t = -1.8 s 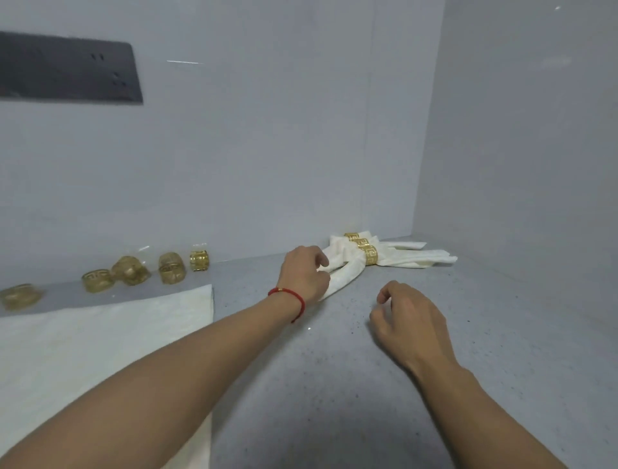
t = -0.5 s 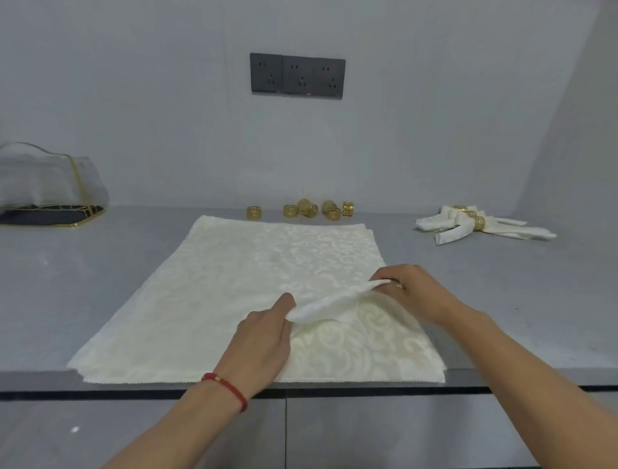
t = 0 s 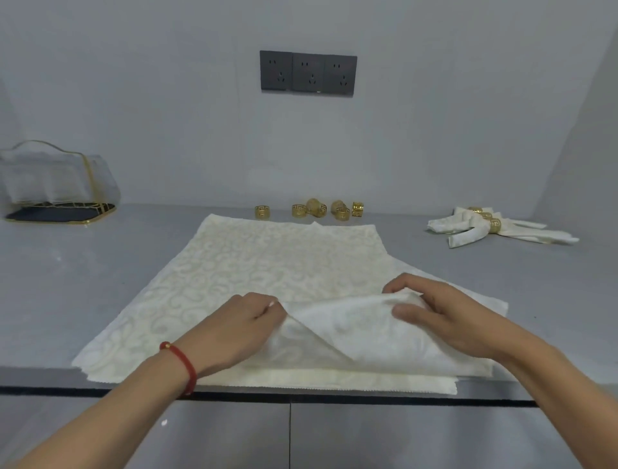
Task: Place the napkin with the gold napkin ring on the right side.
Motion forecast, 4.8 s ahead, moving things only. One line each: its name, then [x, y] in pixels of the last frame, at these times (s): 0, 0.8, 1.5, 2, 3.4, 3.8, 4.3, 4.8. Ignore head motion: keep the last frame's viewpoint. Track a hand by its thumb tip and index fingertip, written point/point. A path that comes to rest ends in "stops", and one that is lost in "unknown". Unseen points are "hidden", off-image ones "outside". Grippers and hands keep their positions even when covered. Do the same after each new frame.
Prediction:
cream patterned cloth napkin: [323, 314] [306, 309] [318, 319] [312, 319] [313, 324] [314, 322] [317, 325] [320, 321]
left hand: [284, 302]/[260, 323] [284, 235]/[278, 232] [310, 243]/[311, 244] [310, 230]/[307, 230] [305, 229]/[312, 226] [304, 232]/[311, 233] [301, 235]/[308, 233] [296, 239]/[308, 241]
right hand: [396, 307]/[387, 305] [328, 237]/[328, 227] [323, 228]/[326, 228] [328, 231]/[320, 231] [325, 232]/[322, 235] [330, 236]/[324, 236] [327, 239]/[325, 238] [337, 244]/[327, 244]

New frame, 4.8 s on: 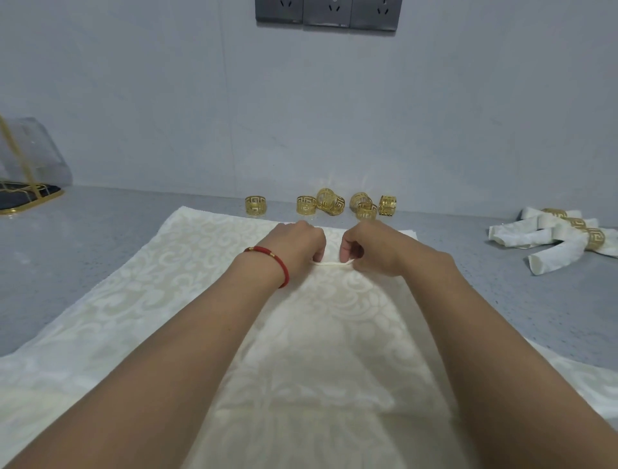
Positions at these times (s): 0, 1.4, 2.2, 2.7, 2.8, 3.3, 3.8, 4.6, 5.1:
cream patterned cloth napkin: [328, 338] [327, 338] [327, 337] [327, 329] [327, 330] [326, 328] [322, 321] [323, 322] [325, 333]
left hand: [299, 251]/[317, 255] [284, 264]/[302, 265] [271, 276]/[299, 279] [273, 274]/[286, 276] [265, 276]/[288, 282] [274, 278]/[282, 279] [271, 287]/[283, 283] [264, 295]/[276, 290] [252, 310]/[271, 307]
right hand: [360, 262]/[345, 261] [376, 276]/[364, 276] [381, 285]/[370, 286] [376, 281]/[373, 282] [385, 285]/[372, 286] [372, 289]/[369, 288] [371, 295]/[365, 289] [372, 303]/[365, 297] [392, 313]/[377, 317]

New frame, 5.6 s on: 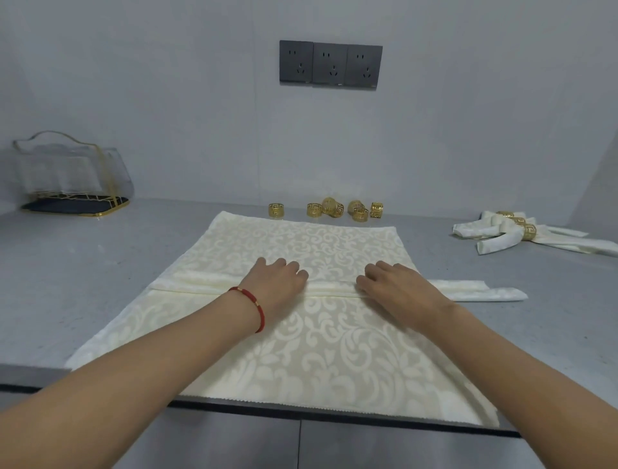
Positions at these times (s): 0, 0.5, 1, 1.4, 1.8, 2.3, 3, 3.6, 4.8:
cream patterned cloth napkin: [331, 289] [311, 291] [309, 290] [313, 294] [340, 297] [349, 298] [357, 296] [342, 300] [346, 287]
left hand: [280, 285]/[296, 273] [302, 292]/[297, 294] [303, 288]/[290, 289] [298, 288]/[294, 291] [311, 294]/[313, 293] [335, 294]/[315, 294] [329, 295]/[317, 287] [334, 291]/[318, 289] [340, 287]/[336, 277]
right hand: [379, 292]/[368, 289] [316, 272]/[329, 256] [310, 282]/[336, 260] [305, 285]/[335, 259] [322, 284]/[333, 264] [366, 283]/[389, 282] [363, 270]/[371, 283] [350, 292]/[361, 289] [349, 284]/[342, 278]

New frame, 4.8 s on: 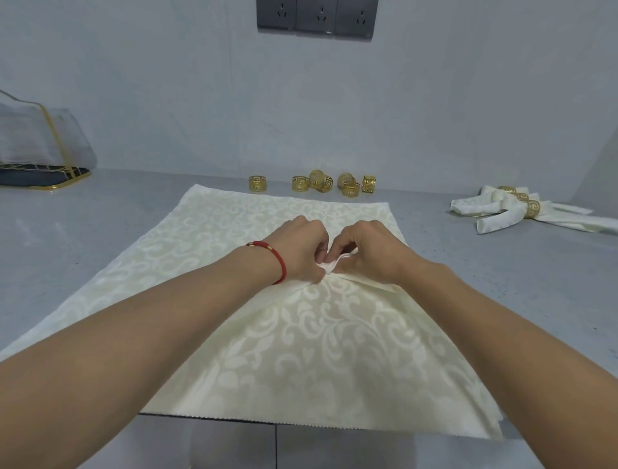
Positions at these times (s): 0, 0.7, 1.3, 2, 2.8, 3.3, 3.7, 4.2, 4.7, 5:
cream patterned cloth napkin: [330, 271] [286, 220] [281, 206] [306, 206] [320, 225] [320, 213] [329, 213] [332, 223] [324, 227] [319, 230]
gold napkin ring: [351, 190] [351, 190] [356, 176] [367, 215] [343, 227] [342, 214] [350, 217] [355, 226] [337, 227] [322, 221]
left hand: [324, 271]/[320, 260] [271, 222]/[267, 218] [258, 214]/[256, 212] [278, 219]/[273, 216] [303, 236]/[300, 232] [302, 225]/[298, 222] [305, 219]/[300, 221] [307, 226]/[303, 228] [336, 229]/[335, 203] [322, 219]/[325, 213]
right hand: [335, 267]/[327, 260] [356, 191]/[351, 199] [353, 174]/[355, 177] [362, 216]/[374, 199] [338, 240]/[346, 216] [353, 212]/[344, 215] [350, 218]/[347, 221] [349, 223]/[348, 225] [337, 227]/[336, 221] [340, 219]/[339, 215]

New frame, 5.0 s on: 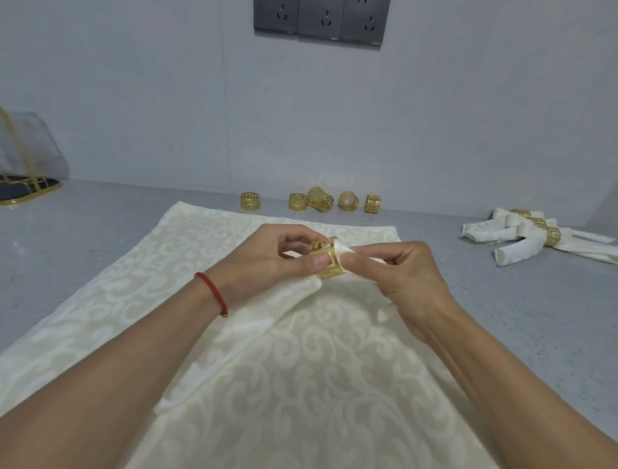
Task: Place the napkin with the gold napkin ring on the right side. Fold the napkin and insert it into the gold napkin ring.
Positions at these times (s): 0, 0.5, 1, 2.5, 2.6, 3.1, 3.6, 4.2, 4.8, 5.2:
cream patterned cloth napkin: [323, 271] [315, 265] [324, 265] [431, 239] [456, 237] [567, 232] [585, 289] [591, 286] [558, 246] [566, 246]
gold napkin ring: [326, 258] [317, 262] [327, 261] [436, 231] [463, 231] [583, 221] [602, 286] [600, 287] [571, 245] [583, 246]
left hand: [327, 258]/[330, 249] [320, 282]/[321, 247] [317, 270]/[321, 244] [404, 222]/[399, 213] [425, 223]/[417, 214] [495, 196]/[489, 198] [517, 268]/[541, 297] [558, 267]/[542, 266] [546, 235]/[531, 230] [520, 223]/[517, 221]
right hand: [349, 258]/[348, 251] [345, 257]/[340, 249] [351, 251]/[343, 248] [449, 219]/[442, 244] [467, 220]/[463, 245] [519, 231]/[521, 182] [577, 285]/[573, 238] outside [617, 272]/[613, 266] [599, 282]/[589, 277]

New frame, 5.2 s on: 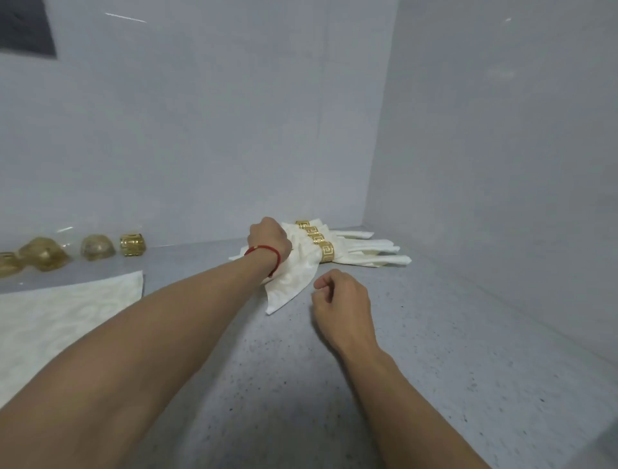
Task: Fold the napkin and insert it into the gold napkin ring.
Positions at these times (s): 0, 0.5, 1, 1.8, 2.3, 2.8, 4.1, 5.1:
cream patterned cloth napkin: [43, 329] [43, 329] [43, 329] outside hidden outside outside outside
left hand: [278, 239]/[280, 236] [70, 386]/[110, 361] unknown
right hand: [325, 288]/[318, 285] outside unknown

